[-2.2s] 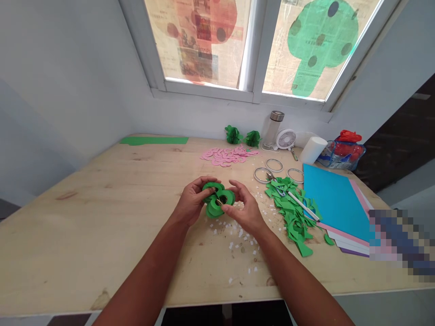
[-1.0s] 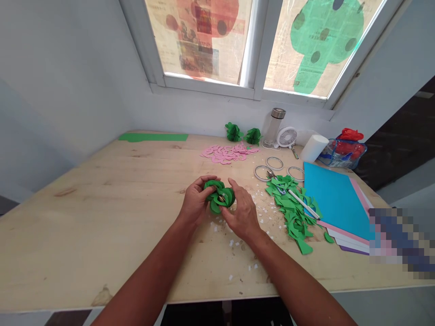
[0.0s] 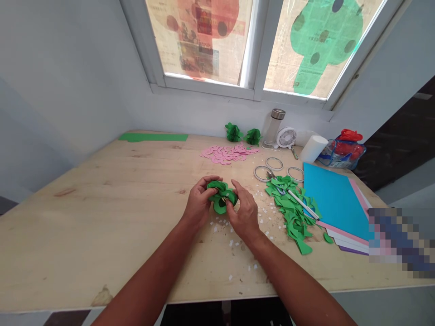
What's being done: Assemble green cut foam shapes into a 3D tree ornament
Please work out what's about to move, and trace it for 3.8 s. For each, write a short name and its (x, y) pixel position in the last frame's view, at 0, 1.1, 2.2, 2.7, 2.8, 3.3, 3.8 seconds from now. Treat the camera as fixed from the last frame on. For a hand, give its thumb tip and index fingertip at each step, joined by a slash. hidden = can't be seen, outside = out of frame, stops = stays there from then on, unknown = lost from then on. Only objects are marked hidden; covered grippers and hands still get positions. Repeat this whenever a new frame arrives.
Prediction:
green layered foam tree ornament: (222, 197) (224, 202) (223, 211) (222, 205) (223, 206) stops
left hand: (219, 190)/(218, 179) (219, 195)/(221, 185) (227, 203)/(227, 199) (226, 197)/(224, 196) (226, 197)/(227, 196) (228, 199)/(229, 198) (228, 199)/(230, 198)
right hand: (229, 201)/(231, 180) (234, 197)/(232, 184) (229, 199)/(226, 192) (233, 197)/(230, 198) (233, 197)/(231, 197) (234, 197)/(233, 200) (234, 196)/(233, 200)

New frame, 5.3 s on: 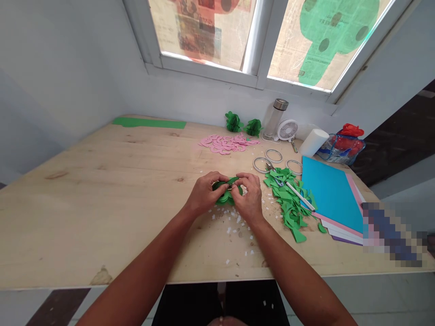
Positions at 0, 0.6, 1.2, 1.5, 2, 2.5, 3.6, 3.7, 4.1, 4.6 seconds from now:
green layered foam tree ornament: (226, 191) (223, 189) (224, 191) (225, 194) (232, 187) (233, 188) (226, 201) (227, 201) (228, 197) (227, 195)
left hand: (228, 186)/(231, 185) (227, 182)/(225, 180) (228, 184)/(226, 182) (230, 187)/(229, 184) (225, 184)/(228, 177) (222, 185)/(223, 183) (224, 190)/(224, 190) (224, 189)/(224, 189) (225, 182)/(226, 179) (227, 182)/(229, 184)
right hand: (235, 186)/(233, 189) (243, 180)/(239, 183) (245, 176)/(243, 184) (234, 184)/(234, 172) (241, 178)/(243, 169) (242, 177)/(244, 171) (228, 191)/(226, 192) (228, 191)/(225, 193) (233, 185)/(230, 188) (234, 185)/(230, 186)

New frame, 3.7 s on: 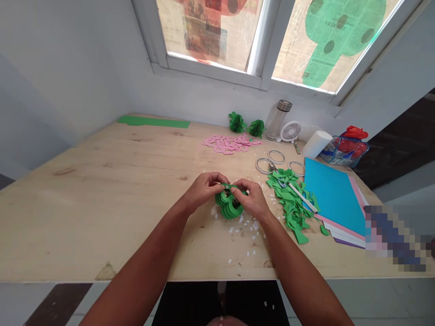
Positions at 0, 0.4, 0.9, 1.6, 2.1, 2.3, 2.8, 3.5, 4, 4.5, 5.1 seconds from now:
left hand: (227, 189)/(227, 189) (229, 181)/(230, 179) (231, 182)/(233, 184) stops
right hand: (231, 191)/(228, 193) (236, 185)/(233, 188) (237, 185)/(233, 186) stops

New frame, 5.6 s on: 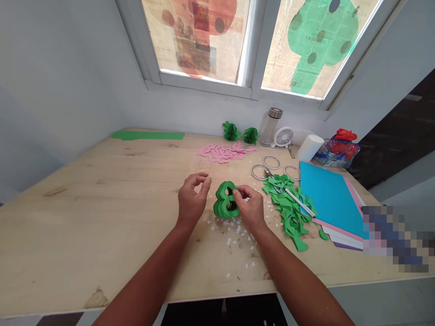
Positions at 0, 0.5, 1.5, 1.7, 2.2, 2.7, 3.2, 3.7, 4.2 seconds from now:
left hand: (210, 180)/(209, 184) (220, 193)/(225, 178) (223, 195)/(227, 183) (220, 196)/(228, 182) (222, 199)/(229, 181) (224, 192)/(227, 183) (226, 192)/(227, 185) (227, 194)/(227, 186) (222, 189)/(219, 183)
right hand: (235, 191)/(231, 191) (234, 191)/(230, 191) (232, 194)/(227, 194) (232, 193)/(227, 194) (233, 192)/(228, 194) (231, 195)/(227, 195) (230, 196)/(226, 196) (229, 198)/(224, 198) (227, 199)/(223, 193)

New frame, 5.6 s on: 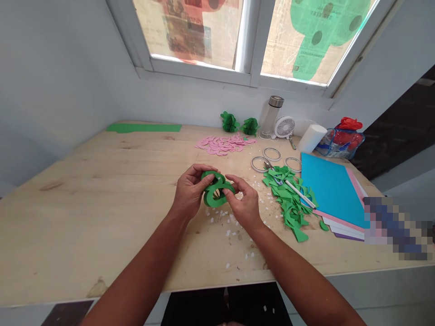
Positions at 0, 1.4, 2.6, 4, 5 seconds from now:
green layered foam tree ornament: (217, 189) (211, 186) (221, 180) (227, 176) (214, 191)
left hand: (217, 177)/(210, 173) (210, 173)/(204, 169) (225, 184)/(227, 189) (208, 177)/(207, 177) (215, 184)/(219, 174)
right hand: (226, 191)/(224, 177) (222, 191)/(224, 177) (230, 191)/(228, 175) (235, 183)/(239, 171) (223, 193)/(223, 180)

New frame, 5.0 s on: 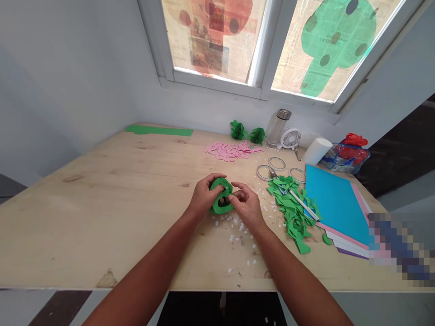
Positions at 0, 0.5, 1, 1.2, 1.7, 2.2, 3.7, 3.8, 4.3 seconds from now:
green layered foam tree ornament: (222, 196) (227, 196) (230, 193) stops
left hand: (224, 188)/(227, 180) (224, 188)/(227, 173) (231, 188)/(235, 190) (231, 188)/(234, 191) (232, 189)/(233, 194) (231, 189)/(233, 192) (219, 176)/(221, 175) (223, 182)/(228, 173) (206, 178)/(207, 178)
right hand: (229, 198)/(230, 185) (232, 194)/(231, 190) (234, 194)/(233, 190) (234, 195)/(232, 190) (235, 195)/(232, 191) (235, 196)/(232, 189) (238, 190)/(236, 186) stops

